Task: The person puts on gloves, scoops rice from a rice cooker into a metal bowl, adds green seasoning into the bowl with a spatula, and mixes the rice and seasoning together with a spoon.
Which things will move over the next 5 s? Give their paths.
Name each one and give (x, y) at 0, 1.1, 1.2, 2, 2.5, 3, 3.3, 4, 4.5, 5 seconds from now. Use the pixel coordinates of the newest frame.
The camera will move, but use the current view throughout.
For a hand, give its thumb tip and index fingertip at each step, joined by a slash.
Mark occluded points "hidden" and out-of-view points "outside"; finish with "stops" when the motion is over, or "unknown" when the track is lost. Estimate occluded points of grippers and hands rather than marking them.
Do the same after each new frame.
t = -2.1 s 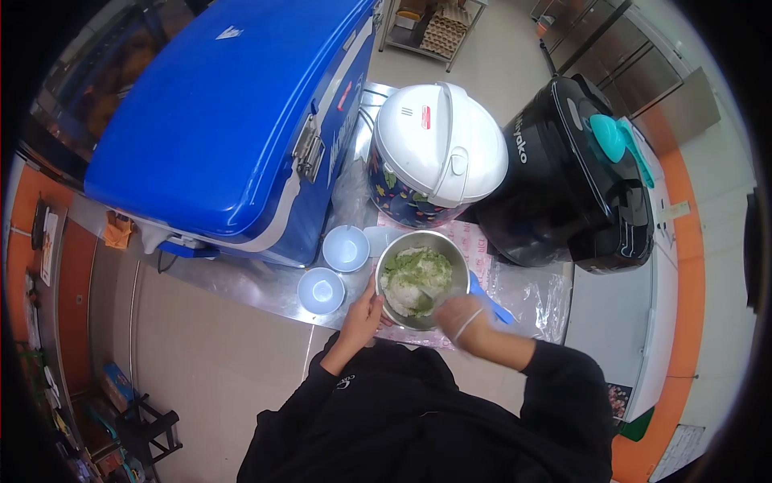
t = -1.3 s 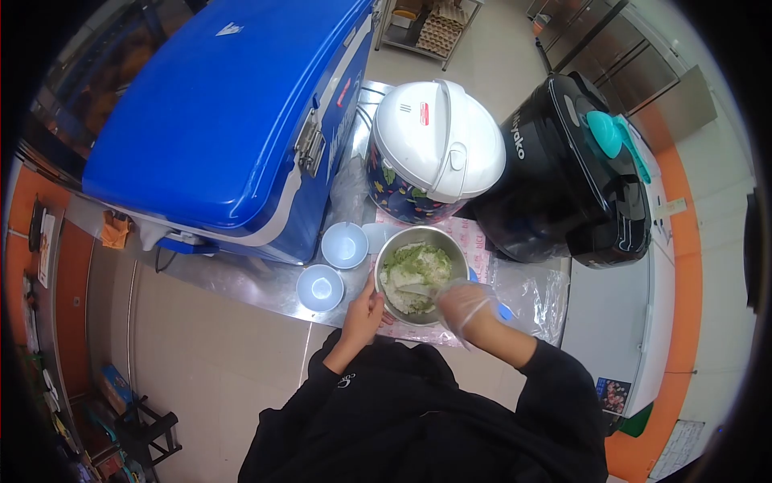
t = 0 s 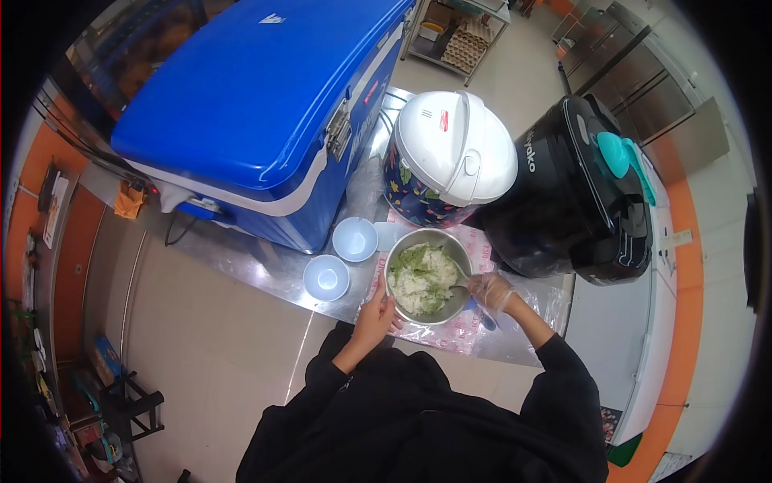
translucent white rice spoon: (454, 286) (436, 293) (437, 290) (447, 294) (447, 293) (439, 272) (429, 281) (436, 279) (419, 297) (442, 279)
right hand: (470, 287)/(469, 292) (453, 297)/(457, 300) (453, 293)/(461, 297) (459, 300)/(461, 299) (464, 295)/(467, 292) (458, 274)/(459, 277) (444, 293)/(449, 299) (468, 290)/(461, 288) (430, 308)/(426, 306) (454, 293)/(450, 287)

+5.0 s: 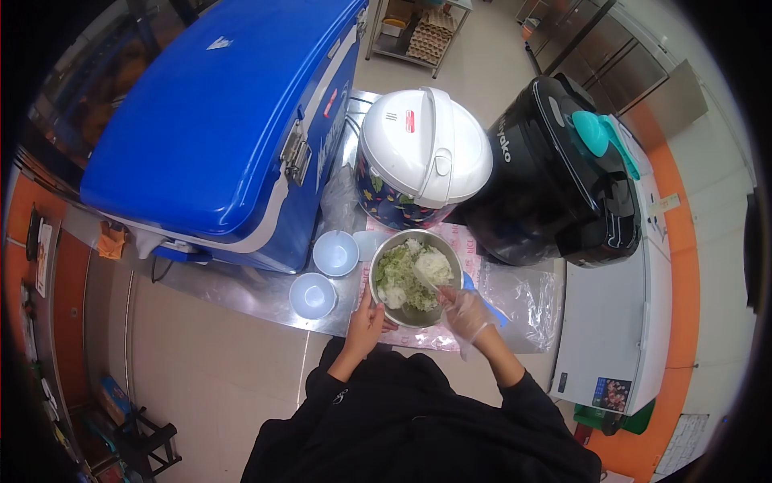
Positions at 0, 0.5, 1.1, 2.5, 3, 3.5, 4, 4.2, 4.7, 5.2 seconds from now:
translucent white rice spoon: (427, 284) (415, 295) (436, 268) (403, 311) (406, 322) (426, 282) (421, 280) (402, 302) (408, 282) (446, 251)
left hand: (383, 306)/(369, 281) (381, 303)/(375, 282) (380, 297)/(368, 272) (379, 305)/(365, 280) (379, 306)/(369, 283) (383, 305)/(367, 280) (386, 301)/(375, 279) (381, 297)/(372, 275) (376, 290)/(370, 270) (376, 290)/(371, 272)
right hand: (441, 297)/(437, 291) (426, 324)/(428, 323) (450, 277)/(451, 271) (414, 317)/(417, 317) (419, 325)/(414, 321) (436, 300)/(435, 299) (421, 293)/(423, 295) (410, 312)/(412, 313) (422, 297)/(424, 296) (462, 257)/(464, 258)

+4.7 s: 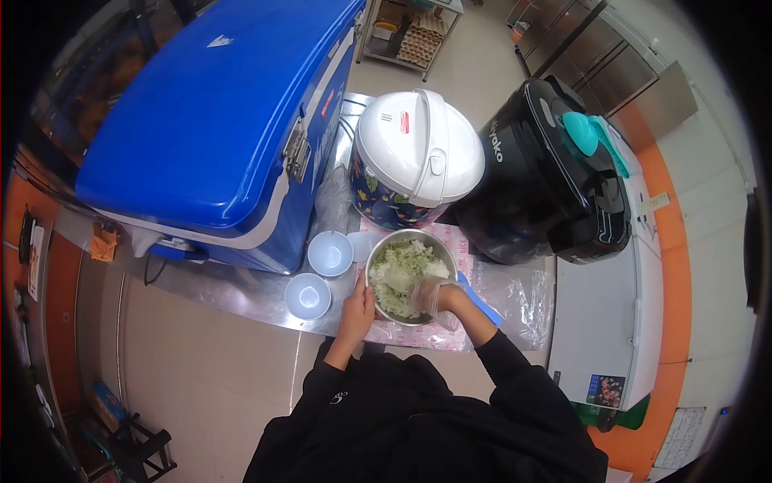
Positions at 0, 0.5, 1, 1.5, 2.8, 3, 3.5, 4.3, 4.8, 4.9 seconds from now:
translucent white rice spoon: (402, 281) (440, 250) (413, 275) (415, 256) (407, 281) (418, 251) (422, 258) (410, 287) (415, 313) (413, 300)
left hand: (372, 290)/(364, 269) (371, 290)/(366, 272) (371, 286)/(366, 270) (375, 292)/(370, 267) (381, 300)/(368, 273) (379, 301)/(370, 273) (383, 302)/(369, 274) (392, 310)/(378, 283) (376, 284)/(371, 261) (375, 286)/(373, 263)
right hand: (416, 296)/(418, 295) (456, 255)/(457, 256) (437, 287)/(435, 279) (432, 257)/(437, 258) (423, 281)/(425, 275) (432, 255)/(436, 254) (436, 258)/(440, 255) (416, 296)/(419, 292) (429, 316)/(432, 311) (428, 305)/(431, 300)

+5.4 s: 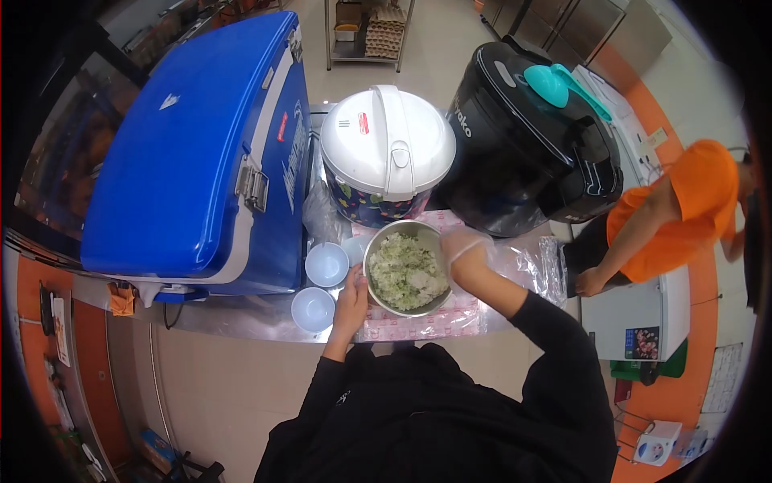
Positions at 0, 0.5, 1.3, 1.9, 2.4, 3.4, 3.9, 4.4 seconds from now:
translucent white rice spoon: (438, 252) (412, 250) (416, 268) (415, 276) (444, 266) (415, 264) (424, 261) (428, 255)
left hand: (363, 282)/(357, 263) (366, 284)/(363, 268) (377, 290)/(371, 268) (380, 296)/(373, 266) (378, 297)/(370, 268) (370, 279)/(366, 265) (379, 288)/(369, 267) (382, 293)/(369, 272)
right hand: (443, 247)/(448, 247) (432, 259)/(429, 257) (435, 269)/(437, 260) (430, 282)/(431, 271) (453, 261)/(454, 257) (439, 287)/(442, 287) (443, 263)/(448, 263) (450, 252)/(452, 252)

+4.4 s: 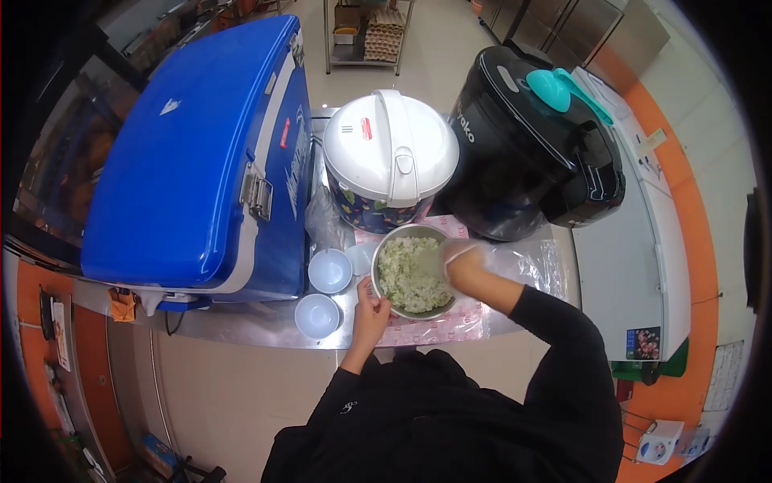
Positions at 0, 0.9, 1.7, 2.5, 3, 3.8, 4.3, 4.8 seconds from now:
translucent white rice spoon: (432, 261) (433, 286) (441, 249) (442, 298) (430, 285) (434, 283) (411, 253) (425, 281)
left hand: (386, 299)/(373, 278) (387, 301)/(374, 278) (387, 303)/(375, 277) (405, 315)/(395, 297) (392, 309)/(384, 287) (380, 299)/(369, 279) (379, 302)/(369, 279) (375, 303)/(365, 275)
right hand: (453, 257)/(455, 257) (457, 305)/(458, 295) (452, 247)/(457, 247) (455, 298)/(459, 294) (441, 295)/(446, 296) (442, 289)/(447, 284) (421, 253)/(426, 255) (442, 292)/(454, 291)

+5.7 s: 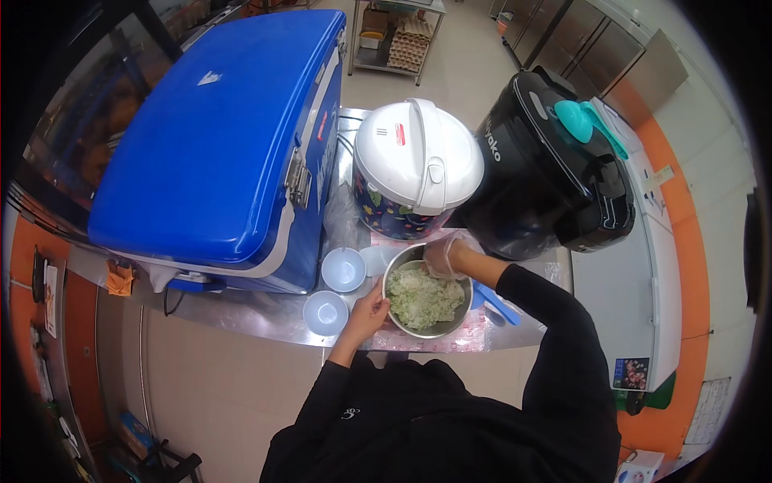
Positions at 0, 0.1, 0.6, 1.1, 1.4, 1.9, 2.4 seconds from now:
translucent white rice spoon: (420, 266) (420, 270) (443, 312) (446, 309) (422, 276) (412, 306) (430, 276)
right hand: (432, 264)/(440, 262) (433, 271)/(439, 267) (466, 321)/(466, 312) (459, 305)/(475, 309) (434, 276)/(448, 282) (419, 309)/(436, 315) (441, 281)/(456, 290)

